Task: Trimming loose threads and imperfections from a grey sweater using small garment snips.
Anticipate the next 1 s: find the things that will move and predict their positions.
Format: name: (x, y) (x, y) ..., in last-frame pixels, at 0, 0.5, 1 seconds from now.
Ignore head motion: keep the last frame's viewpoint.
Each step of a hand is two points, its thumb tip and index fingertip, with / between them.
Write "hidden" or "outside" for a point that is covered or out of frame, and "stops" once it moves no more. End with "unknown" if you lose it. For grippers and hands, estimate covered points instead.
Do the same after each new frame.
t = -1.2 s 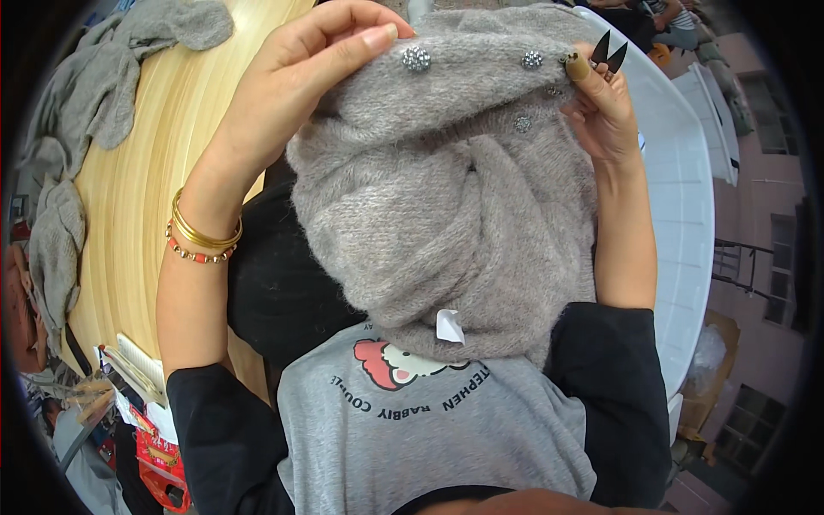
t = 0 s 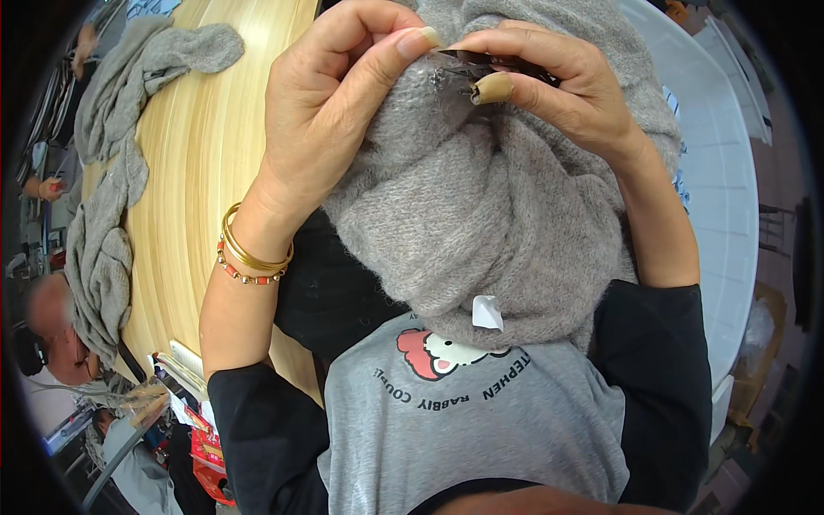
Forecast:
small black garment snips: (496, 66) (498, 75) (495, 91)
left hand: (400, 47)/(415, 37) (408, 51)/(424, 48) (411, 61)/(422, 58)
right hand: (495, 98)/(468, 56) (492, 103)/(461, 61) (493, 120)/(457, 86)

